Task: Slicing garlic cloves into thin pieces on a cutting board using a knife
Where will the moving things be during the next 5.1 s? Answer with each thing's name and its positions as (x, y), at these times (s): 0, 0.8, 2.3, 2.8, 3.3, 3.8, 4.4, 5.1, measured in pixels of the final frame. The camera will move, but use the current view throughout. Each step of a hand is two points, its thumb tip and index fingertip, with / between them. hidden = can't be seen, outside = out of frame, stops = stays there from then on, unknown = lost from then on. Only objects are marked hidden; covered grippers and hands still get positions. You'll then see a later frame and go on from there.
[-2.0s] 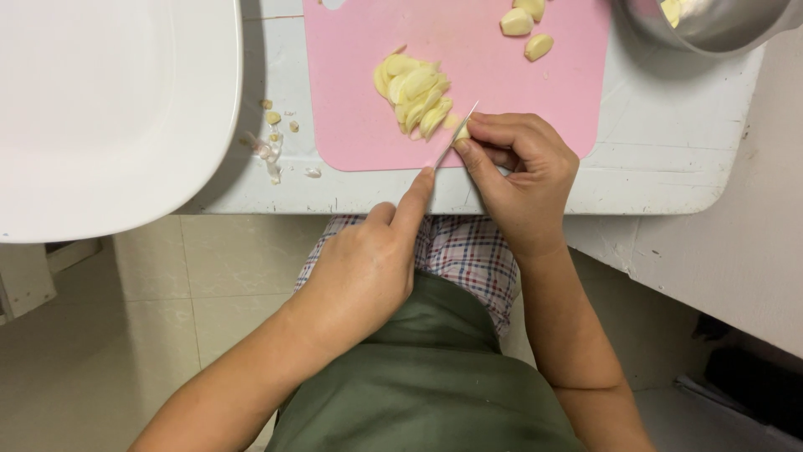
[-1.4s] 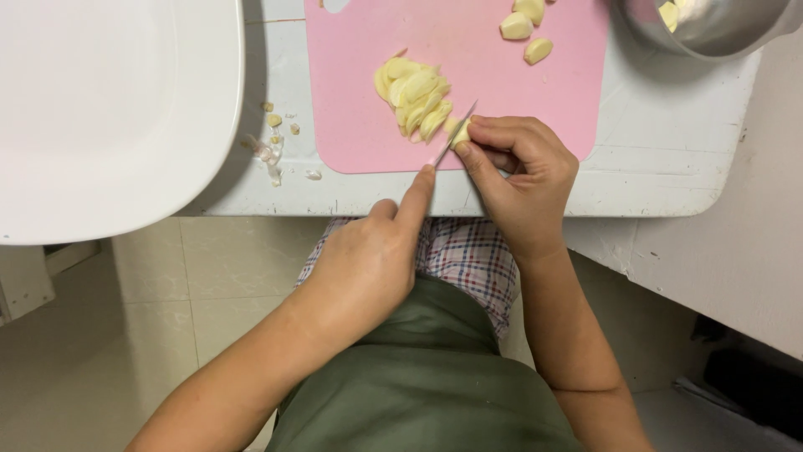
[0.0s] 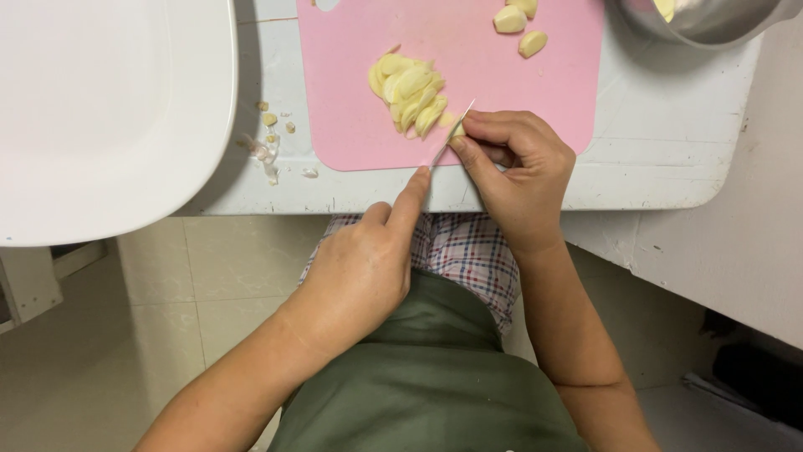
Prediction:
left hand: (392, 245)/(422, 168) (399, 230)/(426, 159) (390, 243)/(421, 169) (399, 228)/(427, 157) (395, 242)/(423, 166) (393, 244)/(420, 171) (392, 249)/(417, 174) (396, 241)/(423, 166)

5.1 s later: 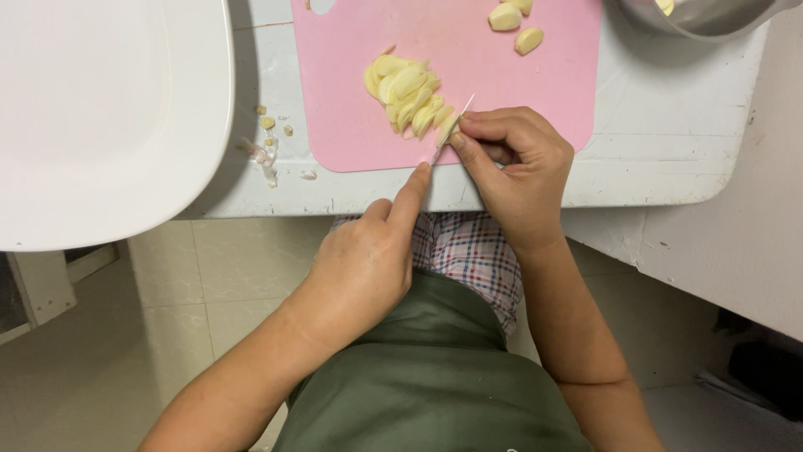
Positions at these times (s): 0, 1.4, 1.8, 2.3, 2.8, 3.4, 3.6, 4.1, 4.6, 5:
left hand: (395, 241)/(421, 166) (396, 244)/(420, 169) (400, 235)/(424, 163) (391, 243)/(421, 169) (397, 237)/(425, 163) (393, 224)/(413, 156) (396, 237)/(419, 165) (392, 245)/(419, 171) (403, 238)/(422, 165) (392, 246)/(419, 169)

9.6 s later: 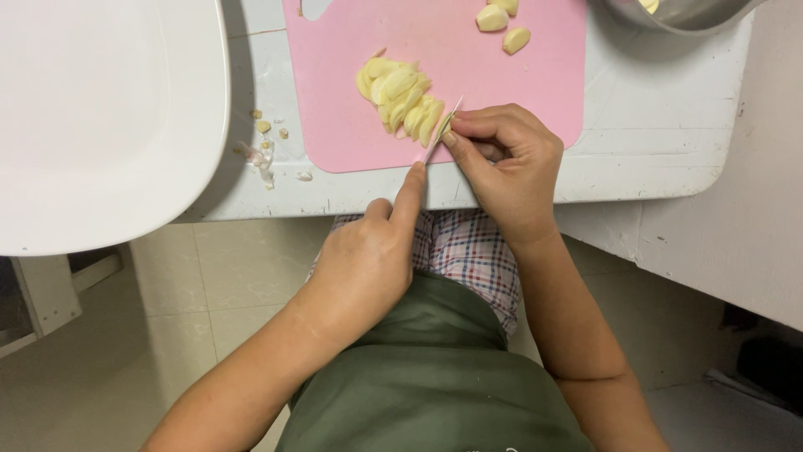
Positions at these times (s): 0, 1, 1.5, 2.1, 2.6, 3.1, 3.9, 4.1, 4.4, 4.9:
small paring knife: (434, 143) (432, 148) (438, 136) (436, 139) (441, 128) (417, 133) (418, 159) stops
peeled garlic clove: (504, 4) (504, 4) (504, 4) (504, 4) (504, 4) (504, 4) (504, 4) (504, 4) outside (486, 85)
left hand: (390, 241)/(415, 166) (390, 247)/(411, 173) (399, 234)/(417, 162) (395, 239)/(416, 162) (401, 222)/(423, 151) (382, 213)/(398, 155) (392, 214)/(409, 158) (396, 217)/(410, 158) (389, 214)/(401, 153) (392, 210)/(406, 151)
right hand: (447, 131)/(455, 126) (447, 131)/(454, 126) (446, 130)/(453, 125) (447, 131)/(453, 126) (447, 130)/(454, 126) (438, 139)/(456, 120) outside (519, 7)/outside outside (499, 96)/(488, 79)

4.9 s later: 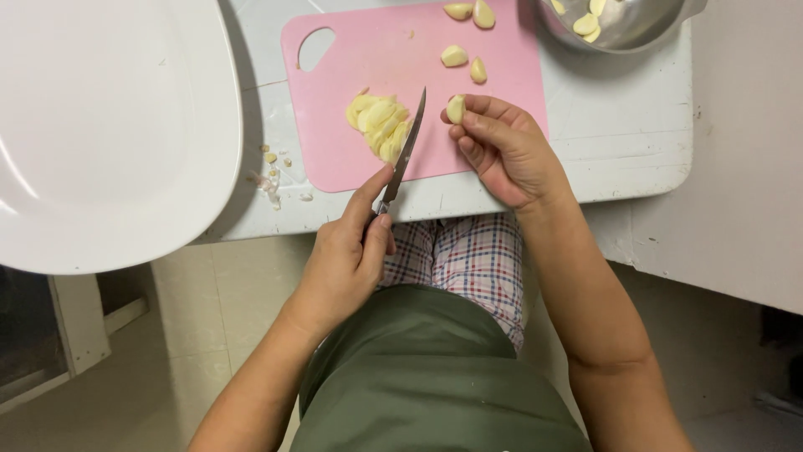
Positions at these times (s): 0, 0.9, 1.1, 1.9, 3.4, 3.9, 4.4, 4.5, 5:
small paring knife: (398, 169) (405, 182) (405, 181) (394, 192) (421, 159) stops
peeled garlic clove: (455, 109) (436, 153) (435, 153) (459, 152) (451, 131) (427, 144) stops
left hand: (380, 218)/(389, 167) (368, 244)/(389, 197) (366, 244)/(388, 198) (351, 257)/(388, 204) (397, 226)/(406, 178) (395, 222)/(403, 173) (393, 228)/(402, 179) (395, 231)/(402, 180) (390, 239)/(403, 182)
right hand: (468, 117)/(458, 105) (438, 158)/(439, 143) (438, 157)/(438, 143) (458, 155)/(443, 144) (463, 136)/(460, 111) (434, 144)/(435, 138) stops

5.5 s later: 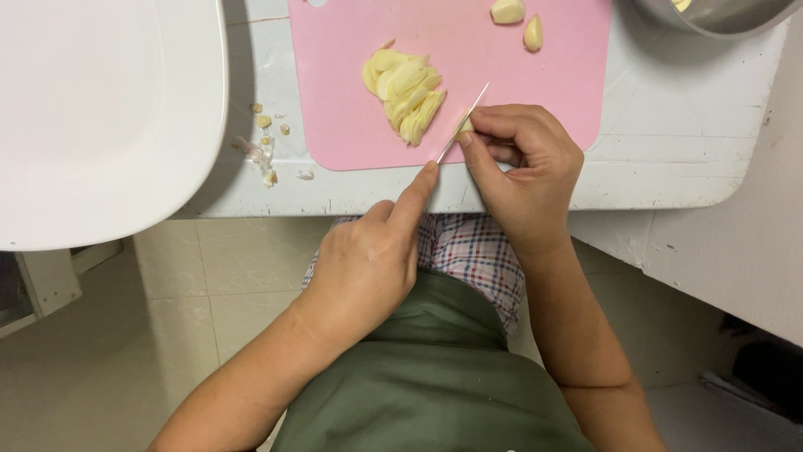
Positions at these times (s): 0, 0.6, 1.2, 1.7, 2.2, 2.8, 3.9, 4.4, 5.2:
left hand: (404, 235)/(428, 165) (409, 229)/(434, 157) (403, 238)/(429, 165) (403, 236)/(429, 166) (406, 236)/(432, 165) (408, 217)/(430, 151) (408, 232)/(434, 162) (406, 234)/(432, 164) (401, 231)/(423, 159)

